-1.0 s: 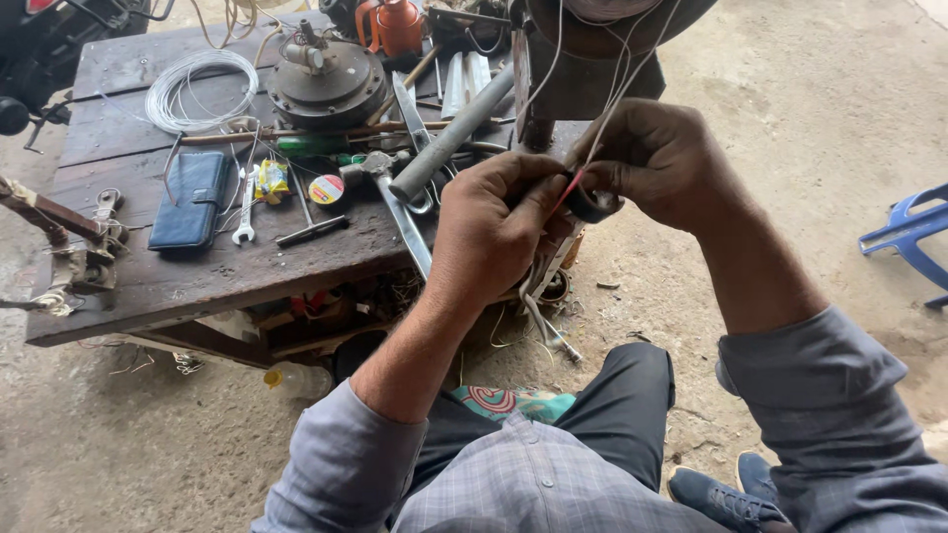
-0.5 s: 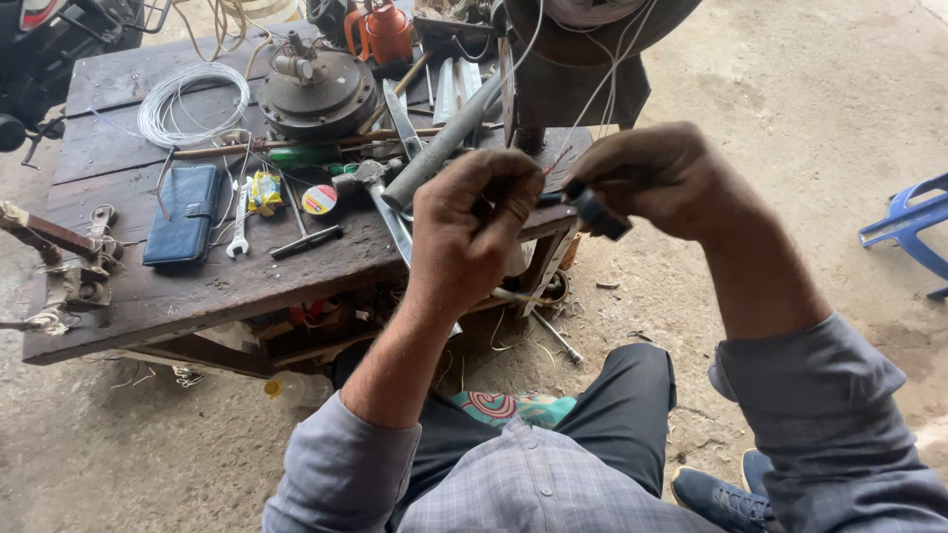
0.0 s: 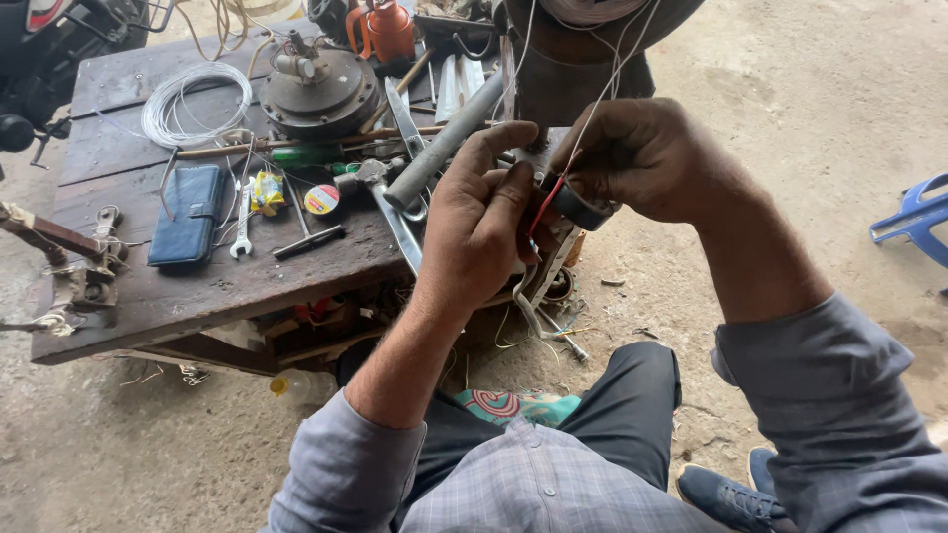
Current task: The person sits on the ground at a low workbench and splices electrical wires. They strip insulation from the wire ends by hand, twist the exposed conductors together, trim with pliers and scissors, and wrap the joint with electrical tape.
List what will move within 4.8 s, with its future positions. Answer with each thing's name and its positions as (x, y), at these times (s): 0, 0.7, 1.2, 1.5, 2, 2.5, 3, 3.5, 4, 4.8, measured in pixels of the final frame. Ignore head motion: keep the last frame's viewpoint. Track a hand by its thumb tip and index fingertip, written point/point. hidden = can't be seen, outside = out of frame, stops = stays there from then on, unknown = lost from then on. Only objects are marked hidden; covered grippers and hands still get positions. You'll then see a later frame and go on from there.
black electrical tape roll: (584, 204) (589, 219) (564, 139) (592, 186) (583, 195) (578, 194) (573, 192) (596, 204) (537, 134) (537, 129)
grey multi-core cable with coloured wires: (524, 284) (495, 307) (470, 326) (454, 338) (460, 330) (483, 326) (457, 329) (451, 343) stops
pair of white motor lead wires: (595, 107) (601, 89) (618, 92) (609, 96) (604, 101) (608, 74) (608, 84) (611, 84) (598, 77) (604, 78)
left hand: (526, 169)/(533, 134) (551, 187)/(539, 190) (568, 208)/(563, 196) (552, 184)/(540, 188) (533, 193)/(535, 166) (532, 186)/(531, 170) (516, 128)/(494, 69) (547, 189)/(548, 187) (548, 198)/(549, 193) (550, 190)/(548, 182)
right hand: (573, 182)/(567, 165) (585, 204)/(563, 113) (555, 157)/(580, 123) (595, 166)/(563, 145) (628, 179)/(581, 191) (553, 149)/(537, 132) (568, 173)/(556, 153) (606, 166)/(575, 170) (551, 156)/(554, 103) (556, 152)/(566, 121)

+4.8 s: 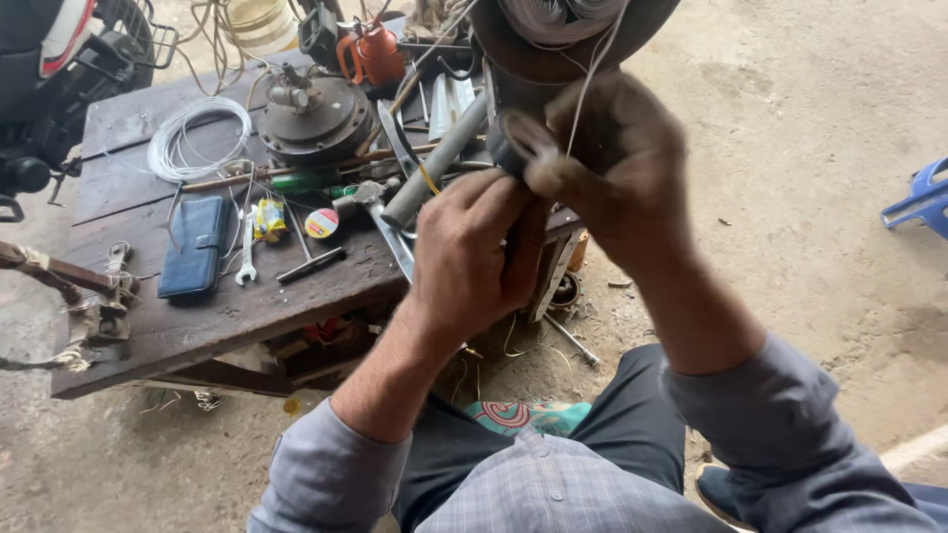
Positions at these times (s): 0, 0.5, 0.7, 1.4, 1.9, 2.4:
black electrical tape roll: (523, 145) (596, 188) (540, 182) (569, 176) (531, 172) (529, 160)
grey multi-core cable with coloured wires: (454, 355) (451, 355) (452, 355) (452, 356) (453, 328) hidden
pair of white motor lead wires: (584, 92) (586, 98) (577, 95) (576, 93) (561, 77) (572, 79)
left hand: (539, 203)/(537, 196) (532, 183)/(529, 163) (532, 212)/(526, 181) (522, 171)/(524, 160) (494, 182)/(502, 176) (515, 185)/(515, 181)
right hand: (543, 167)/(550, 136) (601, 145)/(564, 163) (580, 200)/(555, 157) (630, 157)/(577, 159) (541, 134)/(509, 136) (554, 185)/(529, 162)

